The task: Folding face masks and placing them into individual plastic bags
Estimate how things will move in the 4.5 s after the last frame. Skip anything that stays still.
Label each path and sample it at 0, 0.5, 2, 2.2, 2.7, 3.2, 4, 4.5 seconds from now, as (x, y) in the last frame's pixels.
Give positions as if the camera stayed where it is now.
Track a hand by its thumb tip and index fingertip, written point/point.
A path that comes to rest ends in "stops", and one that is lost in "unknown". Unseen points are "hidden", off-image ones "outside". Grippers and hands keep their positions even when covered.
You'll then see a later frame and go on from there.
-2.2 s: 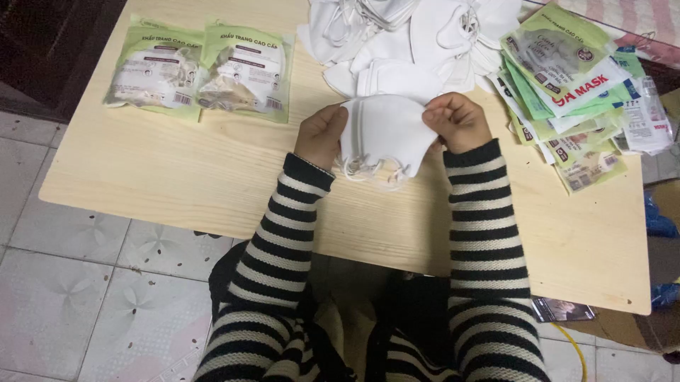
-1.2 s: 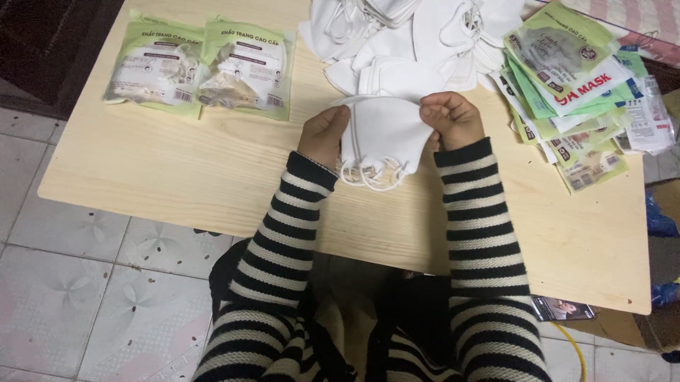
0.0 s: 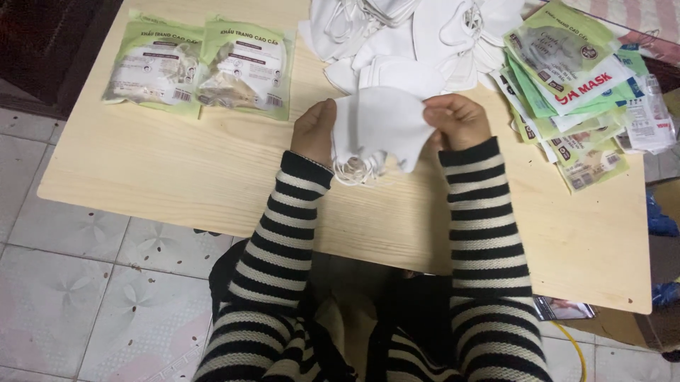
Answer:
stack of white face masks: (374, 134) (354, 123) (348, 138) (353, 147) (346, 148) (362, 158) (367, 171) (365, 163)
white face mask: hidden hidden (414, 109) (413, 113) (403, 132) (372, 154) (375, 172) hidden
left hand: (332, 100)/(345, 108) (323, 95)/(324, 83) (317, 117)/(332, 102) (326, 127)/(341, 116) (338, 118)/(344, 116) (352, 130)/(356, 128) (358, 137)/(366, 140) (345, 136)/(349, 129)
right hand: (423, 110)/(426, 100) (415, 103)/(410, 106) (427, 116)/(440, 96) (433, 112)/(435, 109) (420, 116)/(422, 111) (377, 137)/(384, 120) (374, 142)/(375, 134) (410, 118)/(418, 109)

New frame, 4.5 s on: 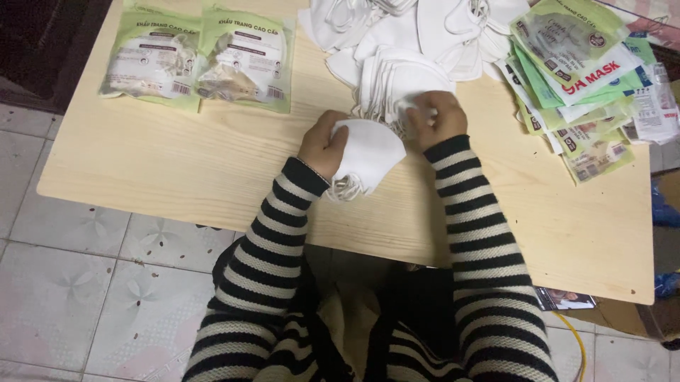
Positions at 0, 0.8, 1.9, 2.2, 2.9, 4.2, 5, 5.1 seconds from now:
stack of white face masks: (364, 155) (353, 142) (357, 139) stops
white face mask: (416, 89) (419, 98) (365, 133) hidden hidden hidden hidden hidden
white face mask: hidden hidden (414, 94) (409, 101) (371, 133) hidden hidden hidden
white face mask: hidden hidden hidden hidden hidden (406, 95) (366, 125) (364, 126)
left hand: (344, 127)/(348, 120) (336, 128)/(350, 124) (338, 116)/(343, 115) (338, 117)/(341, 114) (338, 109)/(347, 116) (330, 110)/(334, 109) stops
right hand: (411, 108)/(420, 99) (451, 91)/(454, 90) (414, 118)/(447, 82) (434, 95)/(437, 93) (393, 114)/(395, 107) (441, 91)/(445, 89) (390, 108)/(392, 106) (386, 109)/(388, 108)

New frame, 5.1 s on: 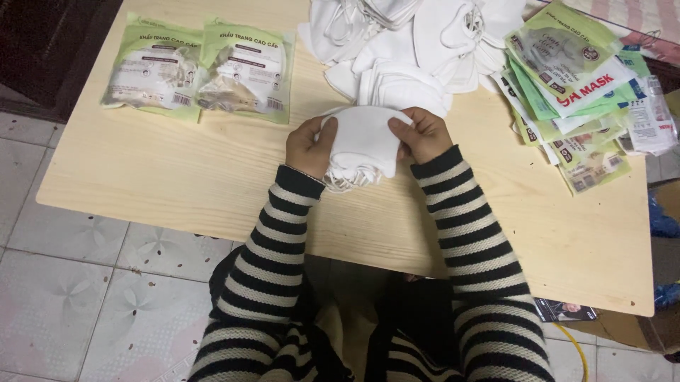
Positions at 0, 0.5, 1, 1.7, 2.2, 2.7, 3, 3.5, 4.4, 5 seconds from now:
white face mask: hidden (411, 102) (409, 112) (371, 145) hidden hidden hidden hidden hidden hidden
white face mask: hidden hidden hidden hidden (411, 109) (414, 113) (422, 117) (409, 121) (368, 138) hidden
white face mask: hidden hidden hidden hidden hidden hidden hidden hidden (412, 108) (432, 98)
left hand: (337, 120)/(341, 121) (331, 129)/(334, 112) (322, 131)/(335, 123) (341, 122)/(342, 126) (335, 123)/(339, 126) (334, 122)/(338, 126) (333, 120)/(337, 124) (331, 122)/(334, 124) (338, 129)/(340, 120) (331, 136)/(346, 130)
right hand: (390, 121)/(391, 120) (416, 122)/(447, 96) (437, 112)/(441, 103) (397, 130)/(400, 117) (412, 125)/(447, 92) (441, 110)/(445, 100) (453, 108)/(455, 92) (433, 109)/(440, 91) (415, 127)/(446, 99) (454, 98)/(462, 98)

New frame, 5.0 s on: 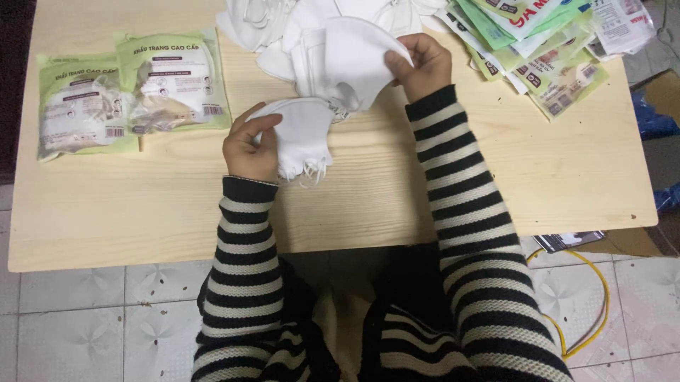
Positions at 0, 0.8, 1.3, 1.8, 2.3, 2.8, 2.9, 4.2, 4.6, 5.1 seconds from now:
stack of white face masks: (300, 136) (298, 135) (312, 143) (334, 116) hidden hidden hidden hidden hidden (309, 107)
stack of white face masks: hidden (340, 67) (338, 68) (401, 37) (339, 92) (323, 119) (319, 118) (318, 111) (308, 133) (229, 100)
white face mask: (361, 59) (307, 125) hidden hidden hidden hidden hidden hidden hidden hidden
left hand: (266, 130)/(279, 120) (270, 119)/(275, 114) (278, 120)/(281, 108) (310, 82)/(310, 73) (294, 76)/(302, 66) (277, 104)/(284, 95) (274, 104)/(279, 94) (258, 100)/(270, 94) (281, 113)/(281, 104) (186, 99)/(193, 87)
right hand: (385, 53)/(393, 50) (355, 93)/(374, 52) (359, 87)/(366, 69) (420, 45)/(421, 30) (366, 86)/(368, 86) (347, 117)/(350, 118) (344, 114)/(348, 117) (372, 93)/(368, 103) (337, 122)/(337, 132) (331, 117)/(352, 57)

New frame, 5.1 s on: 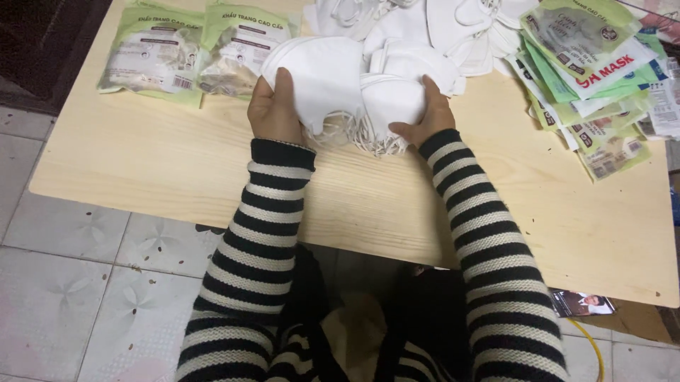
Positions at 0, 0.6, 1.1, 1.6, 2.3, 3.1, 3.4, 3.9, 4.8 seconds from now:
stack of white face masks: (393, 108) (423, 87) stops
stack of white face masks: (317, 83) (338, 97) (299, 77) (297, 74) (372, 111) (376, 167) (381, 157) (384, 178) (383, 177)
left hand: (282, 69)/(289, 61) (309, 77)/(315, 69) (261, 69)/(269, 60) (261, 66)/(273, 63) (353, 92)/(359, 91) (379, 132)/(388, 136) (373, 124)/(379, 127) (379, 125)/(394, 140) (381, 150)/(388, 141)
right hand: (392, 127)/(426, 78) (449, 95)/(470, 77) (371, 128)/(375, 131) (347, 115)/(355, 119) (365, 145)/(369, 128) (383, 147)/(388, 135) (401, 139)/(402, 139) (394, 145)/(394, 145) (394, 126)/(396, 124)

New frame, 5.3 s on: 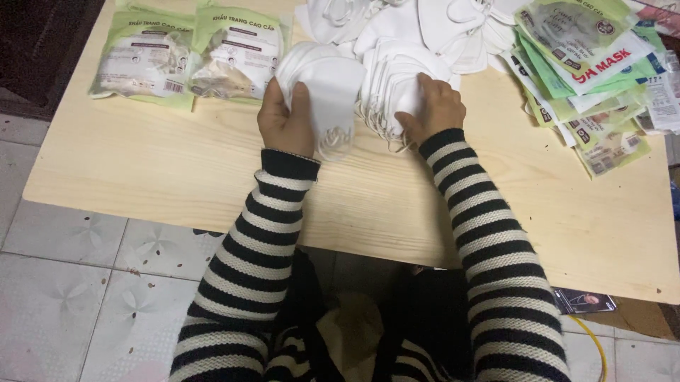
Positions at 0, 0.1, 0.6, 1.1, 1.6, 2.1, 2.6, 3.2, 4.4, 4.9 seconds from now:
stack of white face masks: (324, 93) (332, 93) (347, 102) (347, 102) (344, 103) (336, 101) (367, 136) (355, 119) (368, 138) (357, 120)
white face mask: (406, 104) (406, 104) (408, 113) (408, 117) (392, 125) (406, 114) (380, 144) hidden hidden hidden
white face mask: hidden hidden hidden hidden hidden hidden (417, 88) (401, 113) (382, 146) (363, 122)
left hand: (297, 85)/(289, 65) (304, 86)/(299, 69) (320, 87)/(318, 71) (319, 88)/(318, 71) (314, 86)/(316, 70) (313, 87)/(312, 68) (352, 105)/(359, 95) (336, 98)/(331, 78) (368, 117)/(362, 98) (340, 105)/(334, 83)
right hand: (402, 116)/(423, 77) (400, 118)/(420, 80) (399, 126)/(423, 88) (414, 105)/(426, 93) (399, 124)/(411, 100) (411, 106)/(423, 93) (374, 127)/(382, 119) (398, 116)/(414, 92) (380, 118)/(384, 113) (416, 102)/(425, 84)

